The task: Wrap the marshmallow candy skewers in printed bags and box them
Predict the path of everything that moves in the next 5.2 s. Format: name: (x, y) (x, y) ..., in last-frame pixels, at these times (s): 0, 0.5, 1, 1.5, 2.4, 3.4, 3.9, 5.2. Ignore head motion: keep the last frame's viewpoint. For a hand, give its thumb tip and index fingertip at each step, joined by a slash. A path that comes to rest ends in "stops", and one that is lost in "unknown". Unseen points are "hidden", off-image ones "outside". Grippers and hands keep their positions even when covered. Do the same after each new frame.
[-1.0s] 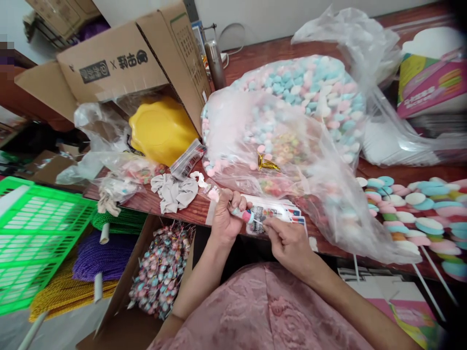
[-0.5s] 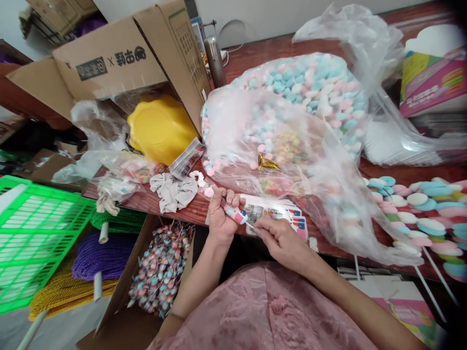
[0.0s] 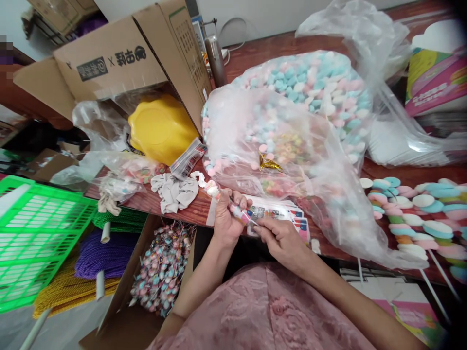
marshmallow skewer in printed bag: (228, 202) (231, 186) (248, 187) (239, 191) (240, 194) (261, 219) (272, 220) (335, 210)
left hand: (230, 189)/(231, 201) (256, 200)/(265, 212) (261, 206)/(263, 209) (263, 216)/(265, 222) (261, 207)/(265, 213) (259, 228)/(267, 230) (272, 226)/(277, 235) (317, 241)/(318, 244)
right hand: (256, 226)/(260, 238) (261, 216)/(260, 228) (271, 219)/(266, 225) (265, 218)/(265, 213) (267, 228)/(250, 215) (269, 225)/(251, 207) (285, 227)/(279, 223) (335, 219)/(331, 232)

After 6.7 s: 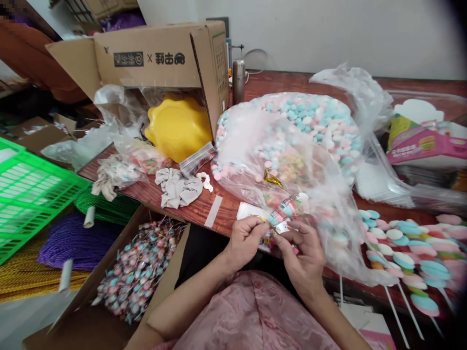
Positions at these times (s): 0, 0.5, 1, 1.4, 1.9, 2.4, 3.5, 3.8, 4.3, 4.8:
marshmallow skewer in printed bag: (283, 213) (301, 240) (312, 313) (311, 328) (293, 332) (279, 206) (250, 231) (170, 242) hidden hidden
gold twist tie: (263, 221) (275, 233) (278, 277) hidden hidden hidden hidden hidden hidden hidden
left hand: (270, 224)/(267, 239) (282, 245)/(272, 255) (280, 296)/(274, 292) (278, 298)/(278, 296) (270, 296)/(270, 292) (299, 264)/(281, 243) (240, 233)/(256, 227) (168, 244)/(181, 238) (277, 259)/(289, 249) (269, 250)/(279, 255)
right hand: (278, 235)/(281, 226) (280, 242)/(286, 247) (293, 265)/(276, 265) (302, 297)/(280, 292) (285, 295)/(274, 295) (288, 219)/(291, 227) (255, 242)/(263, 245) (229, 253)/(228, 249) (390, 267)/(386, 261) (361, 251)/(354, 247)

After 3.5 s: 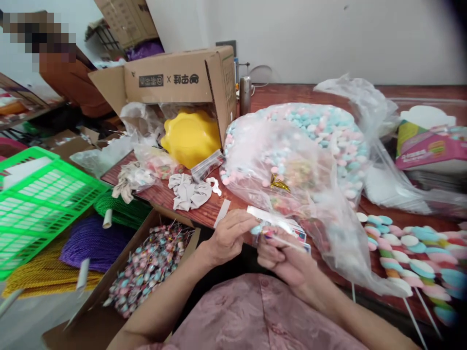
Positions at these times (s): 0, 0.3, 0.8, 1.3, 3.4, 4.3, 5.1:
marshmallow skewer in printed bag: (257, 230) (181, 243) hidden hidden hidden hidden hidden
pastel marshmallow skewer: hidden hidden hidden hidden (386, 263) (324, 246) (306, 244)
left hand: (248, 232)/(263, 226) (179, 244)/(191, 239) (284, 261)/(296, 253) (276, 252)/(287, 257) (273, 234)/(273, 241) (275, 237)/(268, 240) (276, 242)/(282, 235)
right hand: (262, 240)/(270, 244) (237, 252)/(236, 250) (398, 266)/(393, 260) (372, 257)/(365, 253) outside/(446, 278) (370, 251)/(363, 252) (360, 248)/(346, 248)

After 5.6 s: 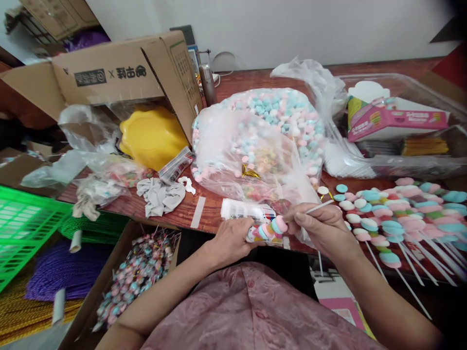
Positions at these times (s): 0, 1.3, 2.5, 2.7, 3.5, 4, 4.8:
pastel marshmallow skewer: (266, 231) (257, 233) (244, 225) (237, 223) (208, 224) (186, 229) (177, 222)
printed clear candy bag: (256, 234) (254, 238) (242, 230) (237, 227) (211, 226) (194, 234) (183, 224)
left hand: (263, 242)/(253, 234) (277, 260)/(272, 243) (256, 251)/(253, 239) (248, 236)/(239, 233) (221, 228)/(211, 229) (196, 260)/(201, 245) (190, 221)/(185, 225)
right hand: (294, 215)/(286, 221) (263, 220)/(266, 232) (267, 201)/(266, 205) (257, 201)/(258, 207) (221, 207)/(225, 215) (193, 201)/(191, 208) (178, 196)/(181, 205)

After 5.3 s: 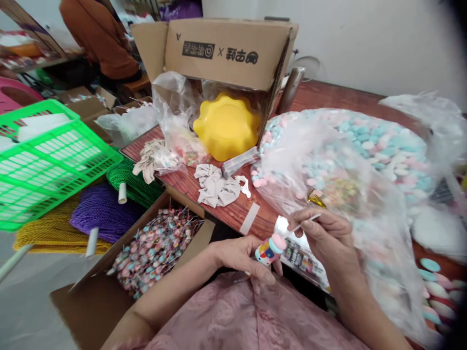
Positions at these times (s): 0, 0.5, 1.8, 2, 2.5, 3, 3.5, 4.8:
pastel marshmallow skewer: (269, 249) (310, 259) (301, 263) (311, 265) (301, 270) (304, 261) (314, 271) (292, 291)
printed clear candy bag: (266, 253) (302, 261) (300, 265) (311, 265) (301, 270) (304, 261) (314, 271) (292, 291)
left hand: (273, 284)/(275, 274) (326, 308)/(320, 279) (320, 286)/(311, 266) (319, 269)/(312, 259) (307, 253)/(300, 261) (309, 240)/(308, 250) (315, 253)/(313, 259) (326, 287)/(305, 293)
right hand: (302, 222)/(298, 222) (341, 236)/(338, 245) (311, 261)/(313, 274) (332, 250)/(336, 268) (318, 245)/(322, 262) (312, 249)/(312, 258) (313, 250)/(315, 249) (317, 283)/(313, 285)

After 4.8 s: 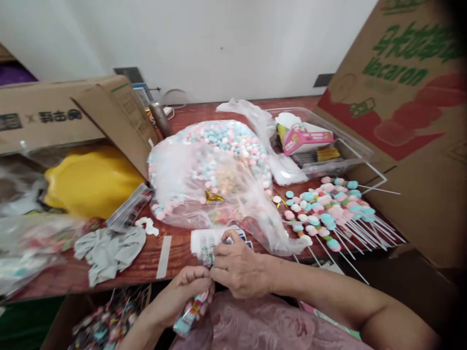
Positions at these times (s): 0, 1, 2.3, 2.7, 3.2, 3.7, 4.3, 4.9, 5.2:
pastel marshmallow skewer: (194, 308) (206, 293) (195, 284) (189, 282) (185, 290) (190, 294) (194, 267) (176, 332) (179, 331)
printed clear candy bag: (194, 308) (206, 293) (195, 284) (189, 282) (185, 290) (190, 294) (195, 262) (176, 332) (179, 331)
gold twist tie: hidden hidden (205, 270) (195, 254) (188, 269) (191, 260) (194, 258) hidden hidden
left hand: (215, 279)/(210, 297) (214, 272)/(215, 275) (202, 269)/(205, 277) (194, 256)/(200, 262) (194, 259)/(201, 266) (197, 265)/(199, 277) (198, 261)/(204, 268) (201, 321)/(202, 315) (193, 341)/(210, 300)
right hand: (219, 277)/(218, 281) (285, 183)/(279, 188) (204, 265)/(208, 263) (209, 252)/(200, 252) (200, 266)/(177, 271) (200, 261)/(187, 266) (201, 264)/(207, 265) (214, 313)/(206, 328) (208, 317)/(199, 326)

